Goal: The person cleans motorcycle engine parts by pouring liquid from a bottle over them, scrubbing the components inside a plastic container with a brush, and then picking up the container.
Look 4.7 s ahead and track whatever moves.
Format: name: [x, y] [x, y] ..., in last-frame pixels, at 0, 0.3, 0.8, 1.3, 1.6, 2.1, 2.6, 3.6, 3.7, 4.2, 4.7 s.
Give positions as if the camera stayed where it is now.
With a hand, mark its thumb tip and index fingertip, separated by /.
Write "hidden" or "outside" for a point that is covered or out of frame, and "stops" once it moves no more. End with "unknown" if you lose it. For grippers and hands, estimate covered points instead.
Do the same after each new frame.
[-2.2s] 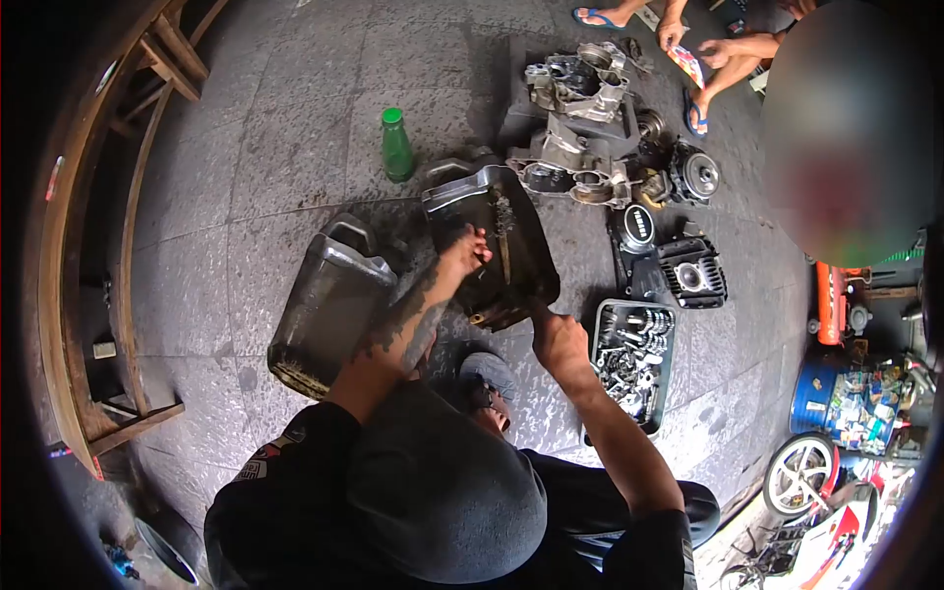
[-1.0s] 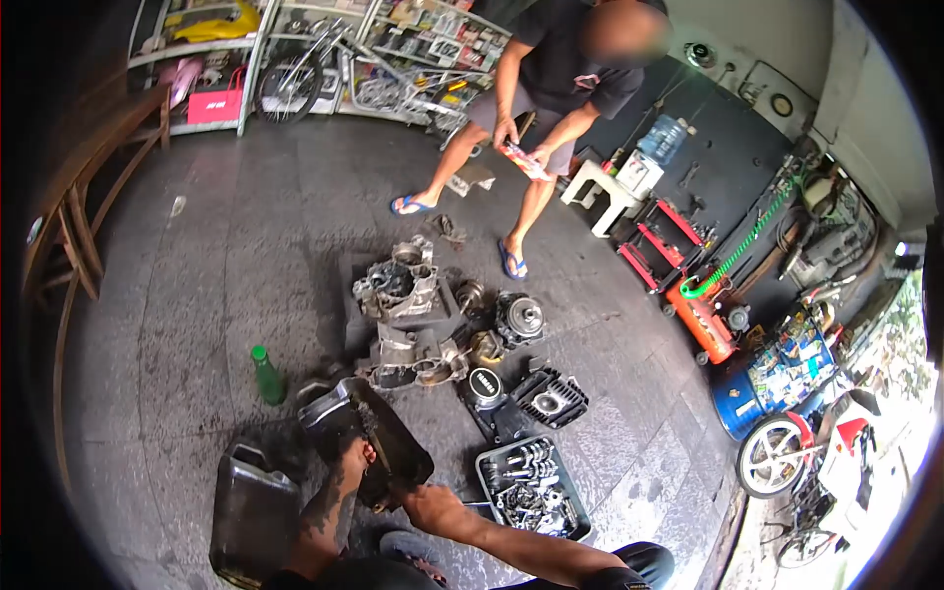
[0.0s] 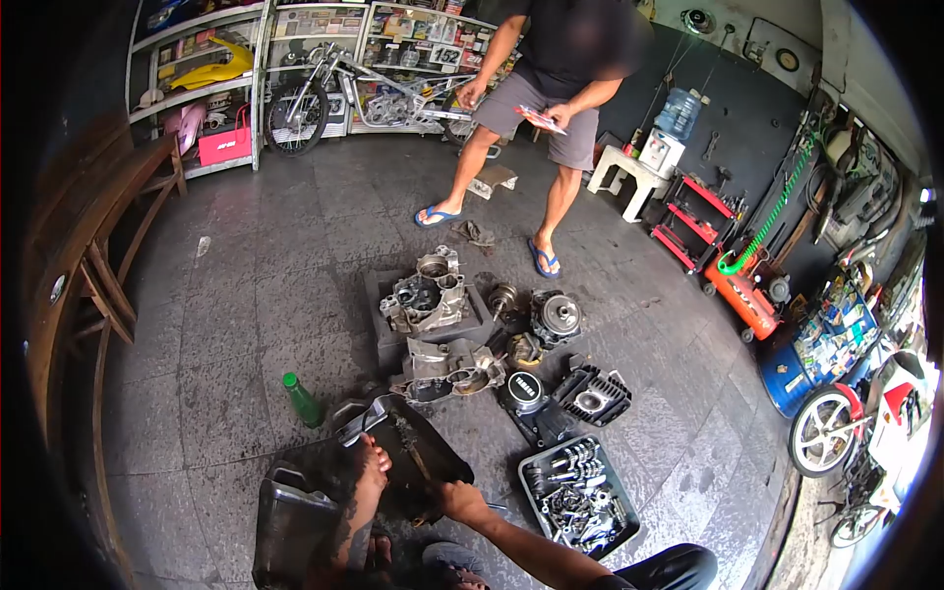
black cable with metal ends: [401, 450] [385, 453] [386, 420] [439, 437] [450, 433] [447, 429] [463, 440] [417, 439] [401, 439] [384, 453] [283, 530]
left hand: [361, 430]/[372, 441] [353, 393]/[365, 407] [380, 410]/[381, 413] [429, 460]/[425, 446] [431, 457]/[427, 449] [411, 456]/[415, 452] [405, 448]/[390, 466] [386, 456]/[397, 462] [388, 457]/[394, 460] [369, 457]/[371, 456] [251, 524]/[262, 540]
right hand: [433, 493]/[434, 485] [407, 473]/[409, 467] [401, 449]/[395, 439] [464, 399]/[446, 420] [501, 371]/[487, 397] [495, 363]/[480, 390] [535, 395]/[522, 418] [401, 467]/[406, 464] [401, 465]/[405, 463] [386, 461]/[386, 461] [304, 422]/[312, 388]

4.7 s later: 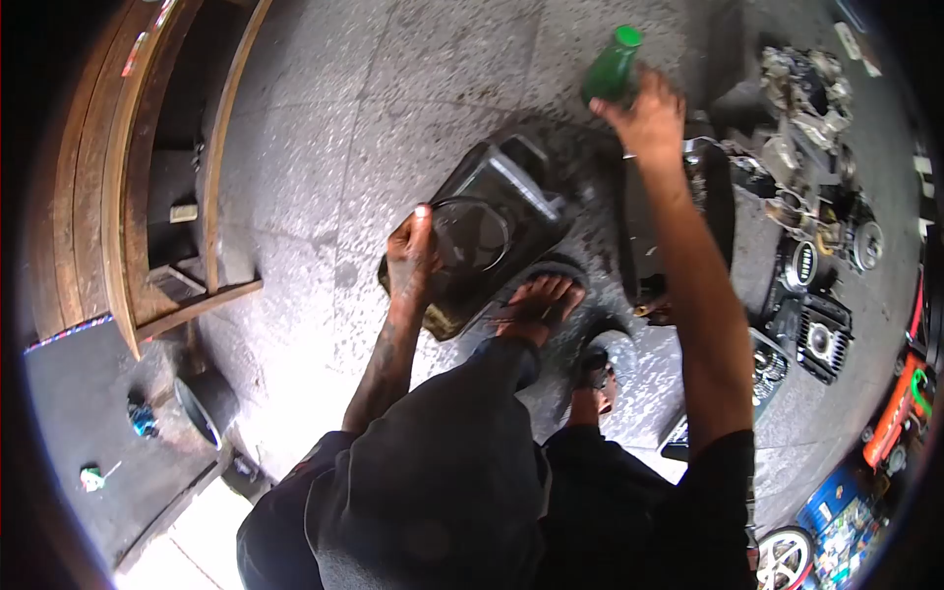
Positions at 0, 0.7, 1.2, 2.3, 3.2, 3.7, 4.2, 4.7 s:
green plastic bottle: [612, 69] [612, 184] [463, 253] [540, 252] [560, 244] [556, 243] [563, 255] [556, 254]
black cable with metal ends: [472, 233] hidden hidden [484, 228] [466, 223] [463, 225] [462, 217] [458, 204]
left hand: [426, 207]/[429, 236] [464, 243]/[452, 221] [474, 232]/[462, 208] [467, 215]/[475, 227] [451, 219]/[451, 221] [445, 219]/[448, 225] [436, 207]/[443, 217] [420, 195]/[435, 204]
right hand: [602, 101]/[642, 68] [576, 208]/[611, 160] [440, 273]/[479, 226] [598, 293]/[591, 228] [608, 283]/[607, 217] [609, 281]/[608, 217] [610, 287]/[610, 230] [607, 286]/[604, 233]

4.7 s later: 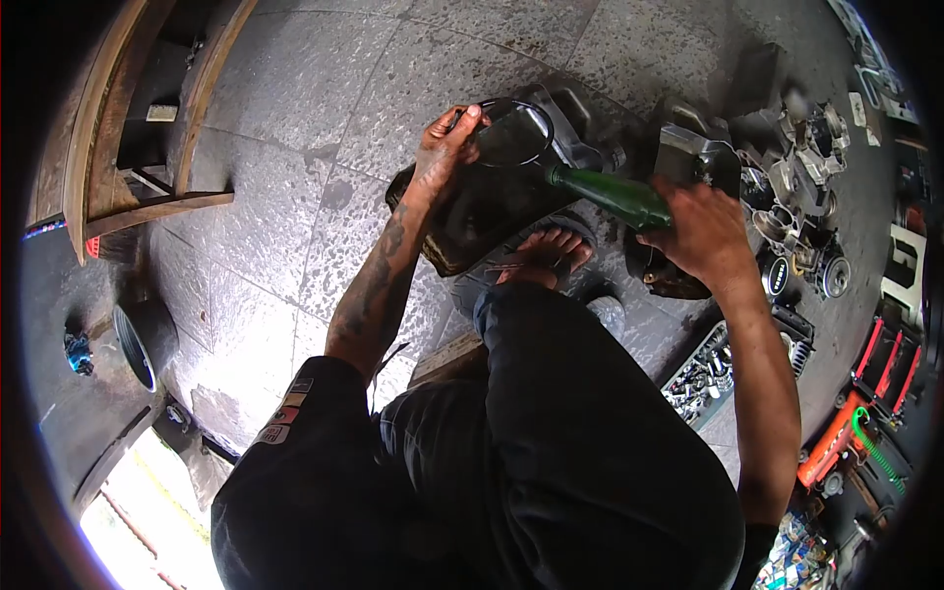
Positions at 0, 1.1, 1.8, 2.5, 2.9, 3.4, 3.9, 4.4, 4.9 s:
green plastic bottle: [615, 196] [586, 203] [593, 187] [583, 198] [603, 187] [590, 191] [607, 179] [633, 177] [630, 189]
black cable with metal ends: [513, 130] [508, 131] [499, 157] [535, 150] [528, 135] [524, 144] [518, 145] stops
left hand: [476, 110]/[487, 125] [465, 109]/[497, 128] [473, 133]/[507, 159] [498, 142]/[508, 160] [517, 162]/[504, 157] [511, 163]/[501, 147] [501, 161]/[495, 143] [486, 160]/[482, 144] [481, 155]/[477, 143]
right hand: [657, 235]/[662, 187] [633, 243]/[636, 189] [639, 231]/[644, 175] [627, 239]/[634, 183] [644, 235]/[656, 176] [635, 239]/[643, 174] [648, 227]/[657, 168] [666, 224]/[681, 172] [665, 235]/[677, 188]

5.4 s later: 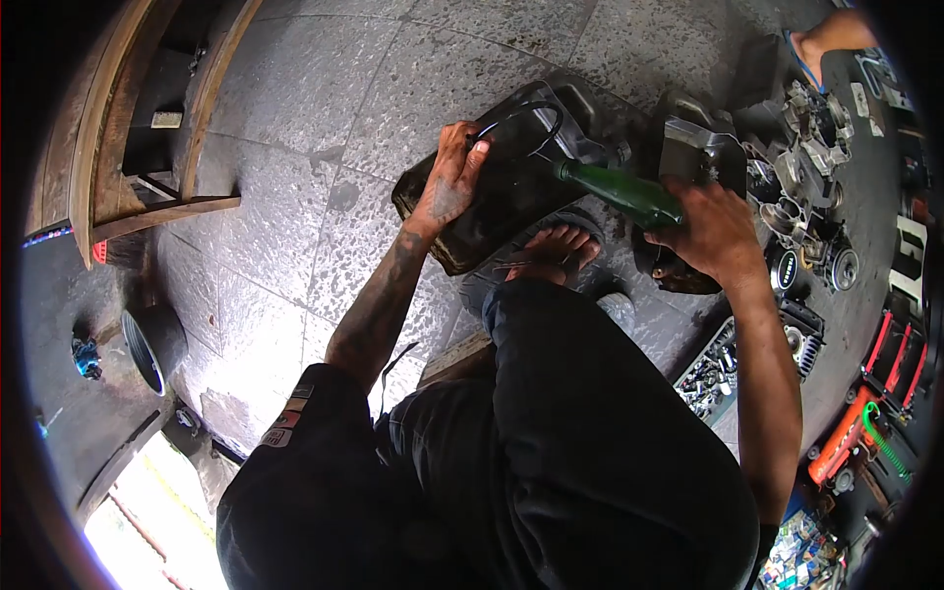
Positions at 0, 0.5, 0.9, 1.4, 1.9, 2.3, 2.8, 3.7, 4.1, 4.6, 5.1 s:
green plastic bottle: [624, 193] [597, 201] [590, 200] [591, 205] [600, 203] [596, 198] [626, 191] [655, 178] [636, 179] [839, 238] [825, 428]
black cable with metal ends: [522, 128] [522, 121] [522, 112] [514, 109] [524, 122] [535, 130] [527, 138] [532, 151] [510, 147] [560, 75] [503, 101]
left hand: [487, 144]/[483, 136] [474, 132]/[495, 140] [480, 134]/[501, 143] [475, 133]/[497, 145] [483, 138]/[502, 150] [497, 146]/[515, 150] [497, 168]/[496, 150] [497, 186]/[503, 166] [494, 165]/[497, 147] [552, 100]/[542, 87] [580, 244]/[574, 219]
right hand: [663, 234]/[671, 183] [646, 243]/[649, 190] [643, 241]/[646, 192] [641, 248]/[644, 192] [646, 244]/[651, 190] [646, 240]/[649, 184] [674, 242]/[682, 181] [693, 225]/[703, 175] [661, 239]/[681, 189] [789, 281]/[833, 250] [792, 428]/[821, 421]

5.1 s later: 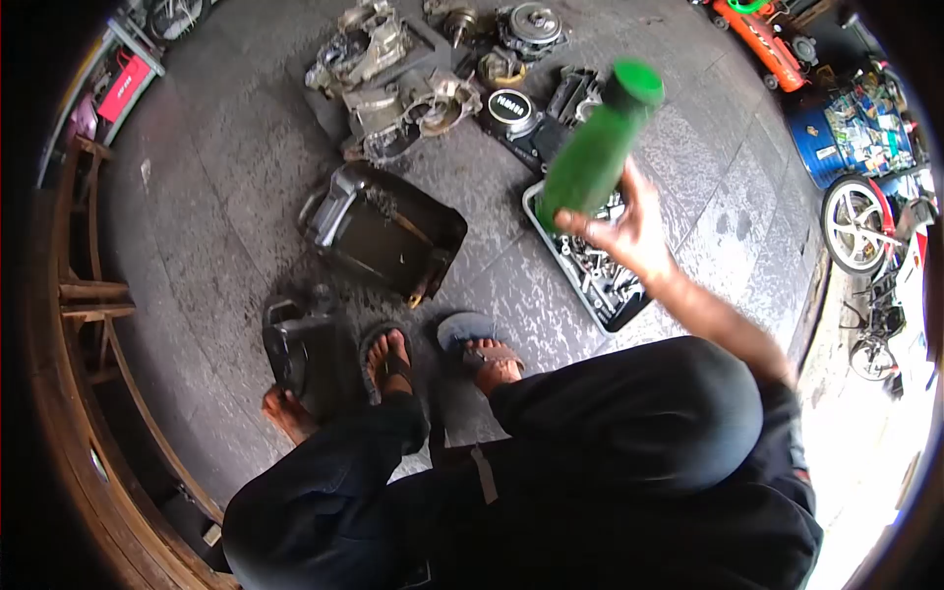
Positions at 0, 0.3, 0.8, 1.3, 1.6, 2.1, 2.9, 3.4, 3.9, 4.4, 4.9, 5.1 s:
green plastic bottle: [596, 150] [662, 285] [695, 348] [707, 358] [710, 362] [718, 373] [713, 377] [663, 321] [531, 226] [532, 224] [450, 244] [443, 245]
black cable with metal ends: [274, 354] [262, 360] [211, 313] [141, 225] [551, 115] [645, 254] [628, 257] stops
left hand: [391, 342]/[378, 334] [257, 400]/[248, 394] [281, 392]/[273, 389] [121, 288]/[142, 272] [506, 103]/[509, 112] [639, 232]/[628, 244] [620, 234]/[622, 223] [478, 179]/[477, 177] [345, 262]/[342, 257] [403, 266]/[398, 261] [376, 220]/[391, 219] [382, 226]/[398, 221]
right hand: [560, 226]/[587, 156] [619, 304]/[649, 283] [667, 351]/[690, 344] [690, 354]/[706, 354] [698, 356]/[709, 359] [704, 365]/[716, 370] [699, 369]/[709, 372] [634, 326]/[660, 313] [513, 247]/[531, 223] [510, 250]/[532, 219] [489, 269]/[481, 227] [479, 268]/[470, 224]

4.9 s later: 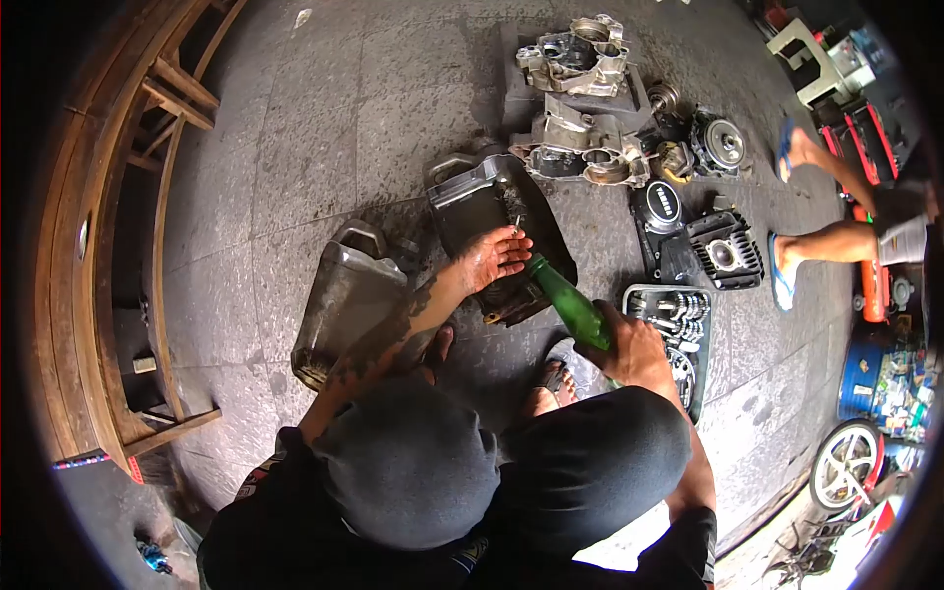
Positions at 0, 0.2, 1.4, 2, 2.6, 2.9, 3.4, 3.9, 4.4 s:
green plastic bottle: [569, 302] [556, 299] [572, 296] [690, 378] [685, 504] [674, 503] [682, 482] [663, 351] [653, 346]
small thin metal pin: [519, 229] [517, 233] [521, 241] [574, 264] [633, 291] hidden hidden hidden hidden
left hand: [511, 228]/[523, 236] [512, 237]/[527, 242] [524, 251]/[514, 251] [485, 254]/[482, 249] [623, 289]/[631, 282] [666, 357]/[672, 351] [649, 335]/[651, 325] [469, 218]/[464, 212] [421, 230]/[415, 230]
right hand: [588, 346]/[603, 306] [581, 340]/[596, 297] [585, 338]/[600, 302] [613, 383]/[653, 369] [648, 489]/[659, 504] [641, 492]/[650, 508] [639, 466]/[662, 484] [604, 349]/[638, 337] [604, 340]/[638, 329]

